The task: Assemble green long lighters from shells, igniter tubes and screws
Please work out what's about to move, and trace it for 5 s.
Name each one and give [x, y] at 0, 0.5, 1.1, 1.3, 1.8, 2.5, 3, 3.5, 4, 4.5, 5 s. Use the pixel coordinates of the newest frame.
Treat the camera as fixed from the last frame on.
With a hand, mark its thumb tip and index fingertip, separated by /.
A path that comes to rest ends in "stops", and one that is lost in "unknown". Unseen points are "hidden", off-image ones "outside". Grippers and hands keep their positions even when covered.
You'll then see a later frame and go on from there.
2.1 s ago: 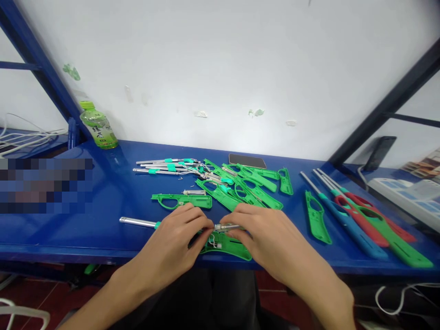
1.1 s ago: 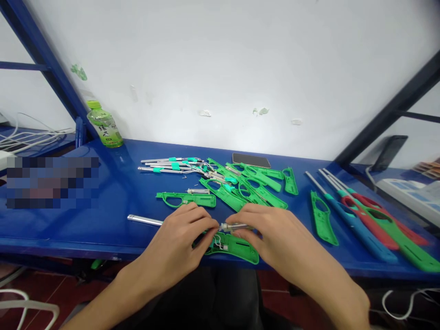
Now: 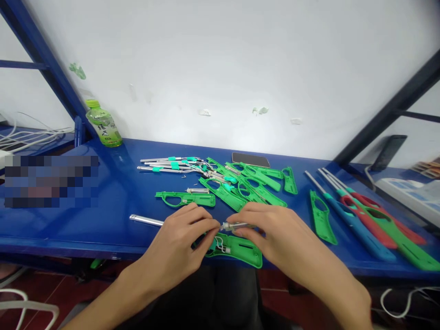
small clear gas tank with valve: [238, 225] [238, 226] [243, 227] [244, 231] [245, 235] [244, 235] [243, 235] [243, 235] [242, 237] stops
left hand: [215, 226]/[223, 230] [215, 227]/[224, 231] [218, 231]/[230, 226] [221, 248]/[229, 223] [221, 245]/[222, 235] [222, 245]/[226, 236] [221, 245]/[225, 238] [221, 245]/[224, 235] [218, 242]/[227, 221] [218, 245]/[236, 222] [224, 245]/[230, 243]
right hand: [236, 229]/[226, 231] [235, 229]/[226, 232] [238, 230]/[231, 230] [239, 232]/[234, 233] [241, 239]/[236, 238] [241, 239]/[234, 241] [242, 239]/[232, 235] [244, 236]/[246, 244] [242, 238]/[238, 243] stops

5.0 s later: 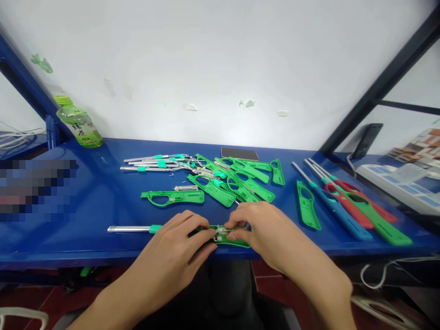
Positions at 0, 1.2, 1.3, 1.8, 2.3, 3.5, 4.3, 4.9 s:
green lighter shell with metal igniter tube: [212, 236] [209, 227] [209, 227] [206, 227] [213, 224] [209, 226] [207, 230] [203, 230]
small clear gas tank with valve: [230, 232] [229, 223] [229, 223] [229, 223] [229, 223] [229, 223] hidden hidden
green lighter cover shell half: [307, 205] [307, 205] [307, 205] [307, 205] [307, 205] [294, 184] [216, 216] [210, 225]
left hand: [214, 241]/[220, 239] [212, 233]/[216, 230] [212, 234]/[215, 230] [187, 235]/[214, 226] [214, 234]/[218, 229] [206, 230]/[217, 226] [187, 217]/[189, 213] [179, 221]/[185, 220]
right hand: [230, 234]/[228, 238] [253, 197]/[247, 203] [259, 194]/[253, 198] [312, 185]/[306, 187] [310, 195]/[311, 208] [297, 188]/[285, 185] [223, 223]/[216, 204] [217, 237]/[214, 220]

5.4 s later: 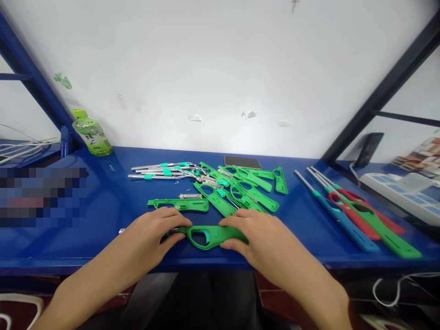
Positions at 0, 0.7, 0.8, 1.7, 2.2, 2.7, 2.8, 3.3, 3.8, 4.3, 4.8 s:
green lighter shell with metal igniter tube: [208, 238] [210, 240] [210, 240] [210, 240] [208, 237] [209, 219] [209, 219] [207, 221] [208, 223] [209, 218] [210, 221]
green lighter cover shell half: [216, 234] [218, 235] [218, 236] [218, 236] [216, 233] [218, 214] [218, 213] [216, 215] [217, 218] [220, 218] [219, 214]
left hand: [184, 229]/[191, 228] [184, 230]/[195, 230] [184, 230]/[194, 230] [184, 229]/[193, 232] [184, 229]/[195, 229] [181, 222]/[191, 211] [180, 224]/[193, 208] [189, 224]/[192, 214] [190, 227]/[188, 219] [187, 228]/[187, 211] [193, 227]/[198, 210]
right hand: [224, 241]/[218, 231] [227, 245]/[220, 228] [226, 245]/[220, 227] [227, 243]/[222, 235] [230, 246]/[229, 231] [226, 223]/[225, 212] [227, 223]/[225, 210] [227, 224]/[219, 214] [232, 226]/[219, 222] [223, 224]/[221, 213] [226, 221]/[228, 214]

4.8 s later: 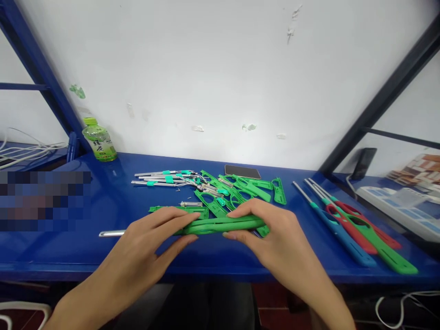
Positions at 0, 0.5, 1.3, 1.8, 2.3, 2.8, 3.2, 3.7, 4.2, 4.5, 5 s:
green lighter shell with metal igniter tube: [212, 229] [209, 233] [207, 235] [205, 239] [201, 239] [204, 235] stops
green lighter cover shell half: [220, 223] [217, 226] [217, 228] [211, 231] [207, 232] [214, 230] [216, 228] stops
left hand: [195, 234]/[200, 218] [193, 235]/[193, 231] [184, 231]/[192, 233] [183, 235]/[193, 235] [181, 236]/[193, 236] [181, 232]/[191, 231] [187, 236]/[197, 213] [180, 235]/[199, 224] [177, 236]/[198, 223] [180, 236]/[198, 221] [182, 234]/[196, 218]
right hand: [227, 229]/[229, 222] [229, 230]/[228, 226] [229, 230]/[222, 226] [213, 242]/[210, 234] [221, 238]/[210, 240] [219, 236]/[212, 215] [235, 229]/[220, 219] [236, 231]/[218, 220] [226, 238]/[221, 214] [234, 229]/[228, 219] [226, 241]/[226, 224]

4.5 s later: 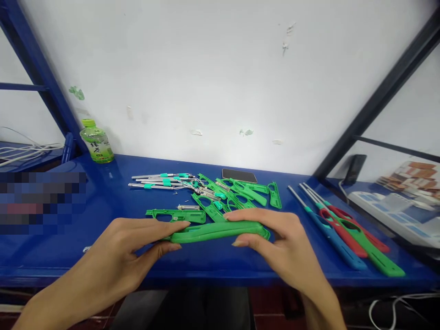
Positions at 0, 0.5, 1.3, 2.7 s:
green lighter shell with metal igniter tube: [205, 236] [204, 237] [199, 234] [205, 246]
green lighter cover shell half: [215, 228] [214, 230] [208, 230] [213, 241]
right hand: [230, 232]/[225, 223] [223, 244]/[223, 227] [222, 244]/[215, 225] [222, 249]/[216, 235]

